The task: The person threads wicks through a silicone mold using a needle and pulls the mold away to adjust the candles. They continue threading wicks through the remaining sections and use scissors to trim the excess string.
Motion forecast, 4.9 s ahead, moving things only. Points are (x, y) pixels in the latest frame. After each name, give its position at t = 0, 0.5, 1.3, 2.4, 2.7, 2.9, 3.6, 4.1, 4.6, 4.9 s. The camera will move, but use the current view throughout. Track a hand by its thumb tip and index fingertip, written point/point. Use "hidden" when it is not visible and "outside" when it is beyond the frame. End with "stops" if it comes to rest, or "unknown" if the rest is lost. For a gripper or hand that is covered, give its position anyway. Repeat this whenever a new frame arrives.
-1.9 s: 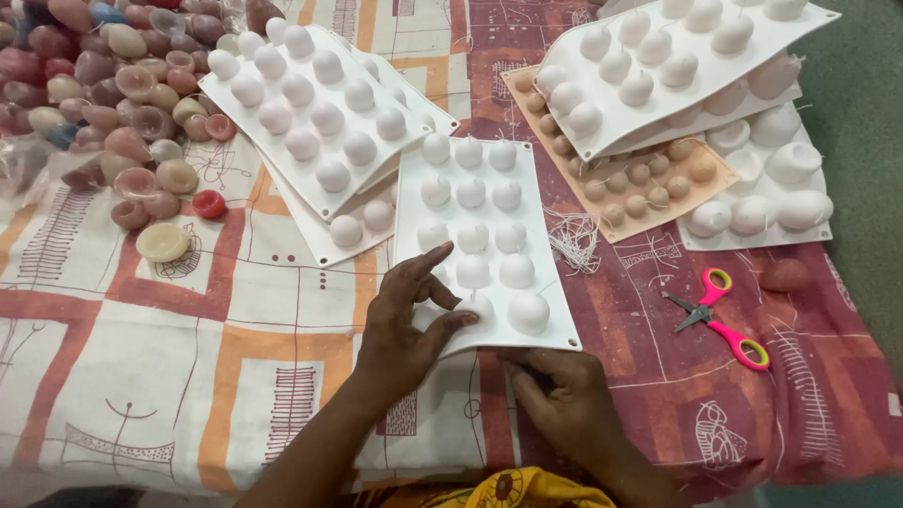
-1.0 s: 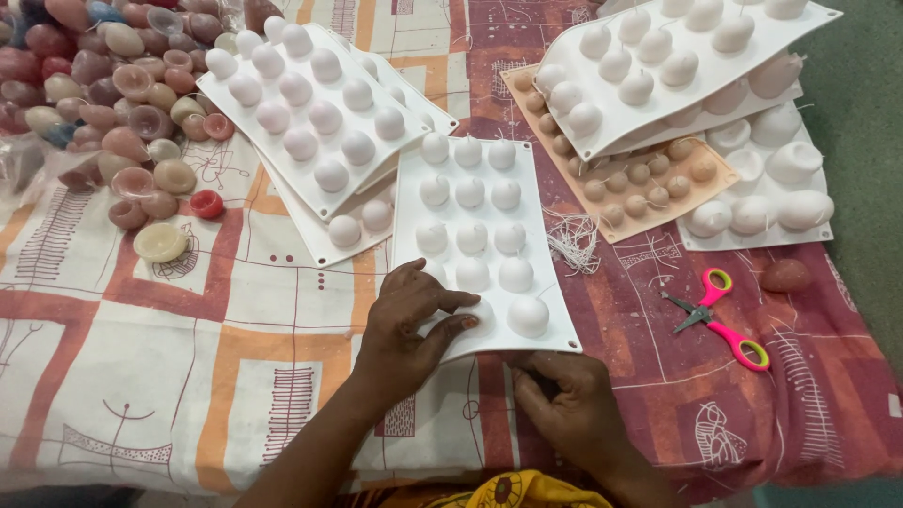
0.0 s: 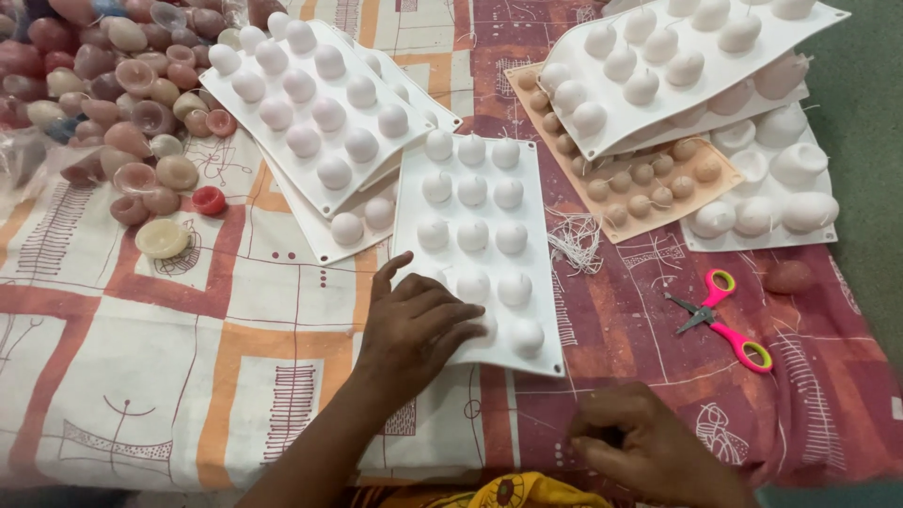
white silicone mold with egg-shaped domes: (473, 243) (457, 229) stops
long metal needle: hidden (534, 328) (496, 277) (470, 257) (460, 212) (464, 222) (463, 217) (470, 229) (472, 245) (474, 246)
short white wick: hidden hidden (574, 258) (523, 216) (504, 213) (485, 225) (484, 225) (486, 226) (503, 210) (498, 213)
left hand: (480, 334)/(475, 315) (496, 350)/(497, 321) (506, 246)/(496, 247) (483, 227)/(489, 217) (470, 214)/(472, 224) (481, 228)/(477, 235) (480, 238)/(474, 234) (477, 236)/(478, 235) (482, 239)/(492, 232) (478, 250)/(495, 236)
right hand: (581, 447)/(584, 446) (555, 372)/(539, 359) (558, 285)/(566, 282) (529, 222)/(533, 226) (525, 222)/(522, 218) (488, 235)/(485, 201) (493, 235)/(488, 226) (493, 232)/(484, 220) (505, 212)/(509, 215) (506, 216)/(510, 216)

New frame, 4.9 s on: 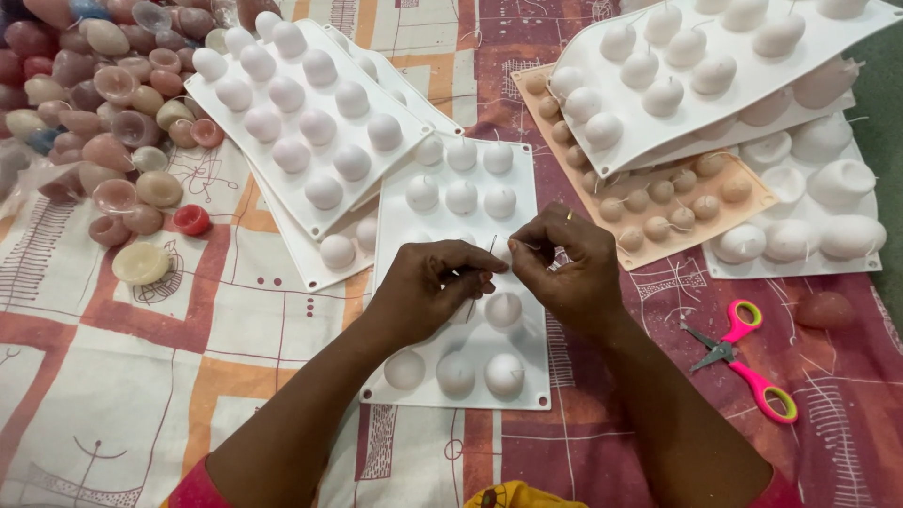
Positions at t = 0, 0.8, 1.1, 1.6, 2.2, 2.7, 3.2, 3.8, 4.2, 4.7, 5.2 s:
white silicone mold with egg-shaped domes: (457, 261) (457, 261) (457, 261) (457, 261) (457, 261) (457, 261) (470, 277) (479, 281) (480, 273) (467, 263) (457, 263)
long metal needle: (481, 277) (485, 280) (486, 280) (487, 279) (487, 287) (515, 266) (435, 344) (430, 348) (427, 351) (422, 354) (417, 392)
short white wick: (506, 244) (504, 247) (504, 247) (504, 240) (508, 247) (540, 224) (455, 318) (440, 304) (432, 296) (422, 288) (416, 289)
left hand: (485, 281)/(503, 267) (492, 285)/(503, 269) (490, 287)/(502, 270) (487, 285)/(503, 272) (486, 286)/(504, 272) (440, 322)/(437, 290) (425, 388)/(402, 336) (424, 372)/(398, 331) (430, 313)/(419, 259) (419, 299)/(416, 290) (415, 307)/(418, 291)
right hand: (515, 247)/(520, 248) (511, 254)/(514, 253) (510, 254)/(514, 252) (513, 246)/(510, 240) (519, 245)/(512, 241) (551, 219)/(546, 220) (451, 329)/(448, 320) (421, 370)/(415, 354) (441, 337)/(441, 308) (430, 345)/(420, 335) (431, 361)/(424, 360)

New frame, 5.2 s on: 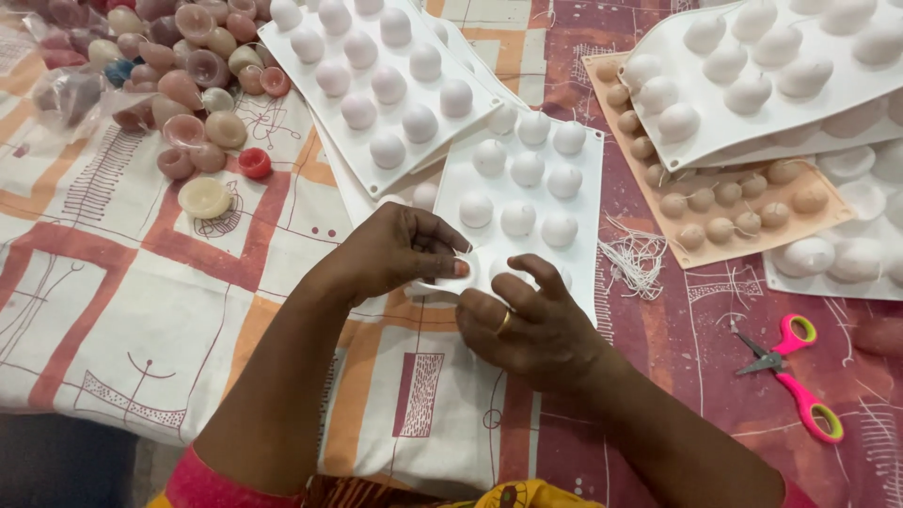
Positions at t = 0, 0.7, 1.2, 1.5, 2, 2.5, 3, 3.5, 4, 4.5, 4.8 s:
white silicone mold with egg-shaped domes: (518, 226) (516, 222) (519, 226) (524, 223) (561, 203) outside (818, 46) (826, 56) stops
white silicone mold with pinkish round domes: (374, 71) (374, 71) (374, 71) (374, 71) (374, 71) (374, 71) (424, 57) (442, 58) (479, 196) stops
long metal needle: (462, 354) (450, 408) hidden hidden hidden hidden (897, 56) (737, 136) (593, 208) hidden hidden
left hand: (463, 271)/(465, 256) (449, 266)/(451, 253) (479, 244)/(465, 199) (494, 240)/(479, 194) (507, 170)/(496, 131) outside (457, 147)/(449, 100) (441, 117)/(440, 80) (579, 232)/(588, 210) (599, 242)/(590, 228) (568, 212)/(564, 203)
right hand: (476, 326)/(469, 323) (459, 375)/(456, 370) (618, 203)/(618, 196) (558, 239)/(570, 208) (608, 149)/(609, 114) outside (858, 82)/outside (633, 191)/(648, 168) (618, 207)/(600, 187) (594, 244)/(582, 200) (631, 229)/(633, 188)

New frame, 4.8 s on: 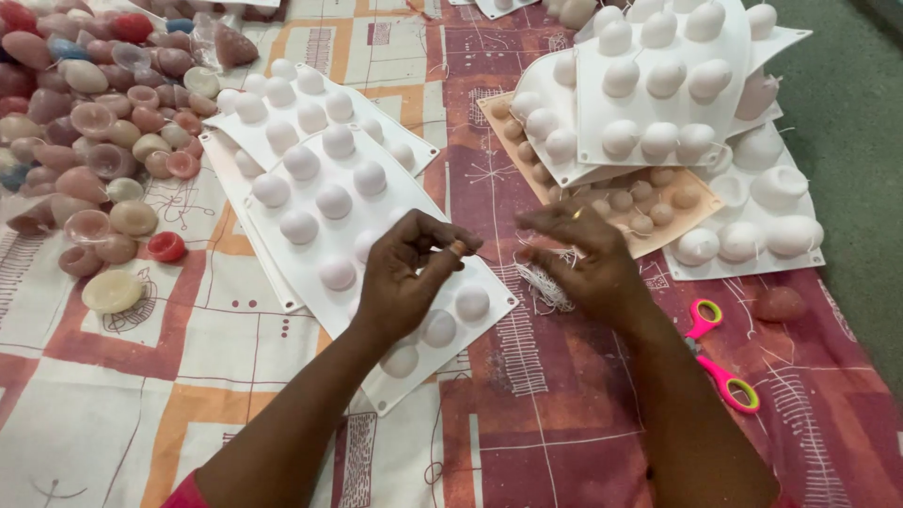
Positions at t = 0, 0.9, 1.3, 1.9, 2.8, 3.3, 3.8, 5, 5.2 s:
long metal needle: hidden (449, 298) hidden hidden hidden hidden (478, 271) (458, 263) (467, 268)
short white wick: hidden (528, 235) (498, 263) (494, 260) (487, 256) (499, 235) stops
left hand: (461, 254)/(457, 246) (458, 264)/(467, 254) (481, 280)/(479, 258) (475, 262)/(470, 266) (478, 261)/(476, 256) (470, 264)/(478, 256) (473, 268)/(481, 261) (472, 273)/(475, 223) (473, 273)/(475, 222)
right hand: (523, 261)/(516, 224) (536, 247)/(539, 241) (505, 269)/(504, 265) (516, 253)/(520, 225) (499, 259)/(499, 257) (503, 245)/(505, 242) (500, 237)/(507, 235) stops

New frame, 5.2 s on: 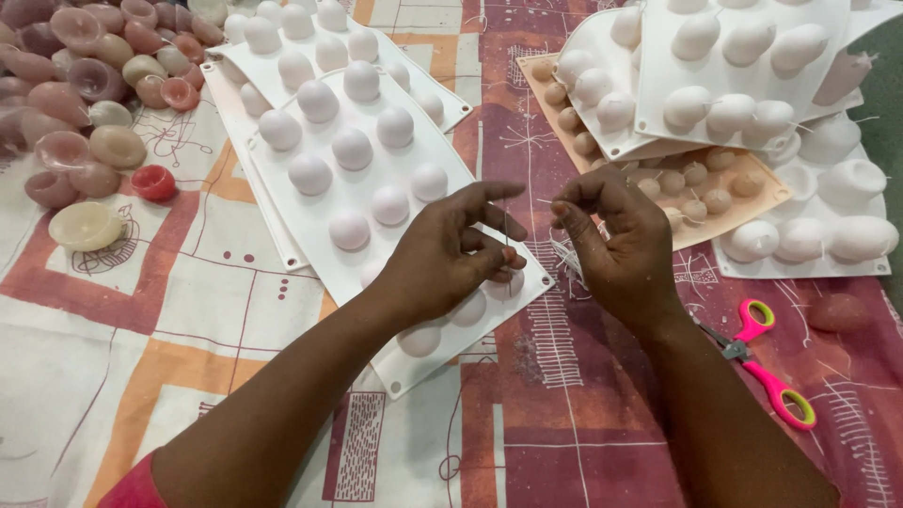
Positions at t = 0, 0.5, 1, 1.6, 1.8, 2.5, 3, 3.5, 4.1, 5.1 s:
long metal needle: (506, 244) (481, 280) (513, 269) (516, 267) (517, 268) (518, 271) (519, 265) (532, 258) (526, 249) (525, 258)
short white wick: (547, 202) (525, 230) (542, 211) (537, 216) (537, 216) (538, 218) (537, 213) (541, 223) (564, 213) (543, 231)
left hand: (514, 250)/(520, 193) (516, 231)/(518, 232) (509, 249)/(517, 199) (517, 262)/(515, 191) (518, 263)/(517, 193) (519, 265)/(520, 193) (518, 261)/(520, 192) (518, 259)/(524, 195) (522, 254)/(514, 194) (517, 286)/(508, 236)
right hand: (559, 208)/(564, 208) (533, 236)/(537, 217) (551, 218)/(555, 214) (547, 223)/(553, 221) (546, 223)/(551, 221) (548, 224)/(551, 223) (554, 216)/(551, 204) (557, 223)/(551, 225) (573, 210)/(563, 207) (553, 223)/(548, 221)

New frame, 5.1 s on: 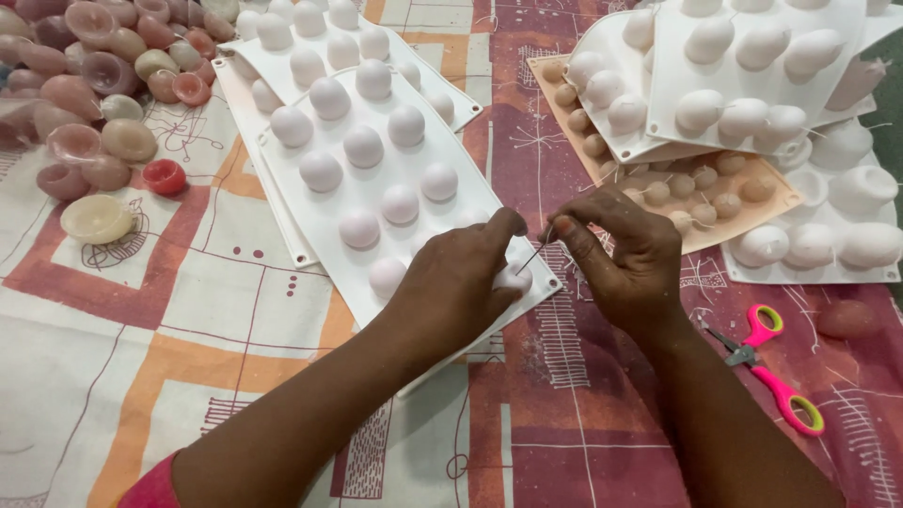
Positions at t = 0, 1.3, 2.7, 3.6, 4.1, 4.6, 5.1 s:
long metal needle: (532, 257) hidden (535, 237) (516, 268) (505, 286) (503, 265) (502, 246)
short white wick: (550, 230) (487, 197) hidden hidden hidden hidden hidden
short white wick: hidden hidden hidden (567, 257) (573, 258) (535, 249) (488, 230)
left hand: (524, 285)/(516, 235) (503, 218)/(494, 174) (512, 225)/(514, 210) (531, 284)/(524, 277) (523, 255)/(519, 254) (539, 260)/(534, 245) (516, 244)/(511, 237)
right hand: (561, 222)/(555, 220) (522, 255)/(508, 245) (555, 267)/(538, 291) (569, 264)/(572, 249) (565, 271)/(562, 255) (553, 247)/(549, 228) (546, 259)/(540, 226)

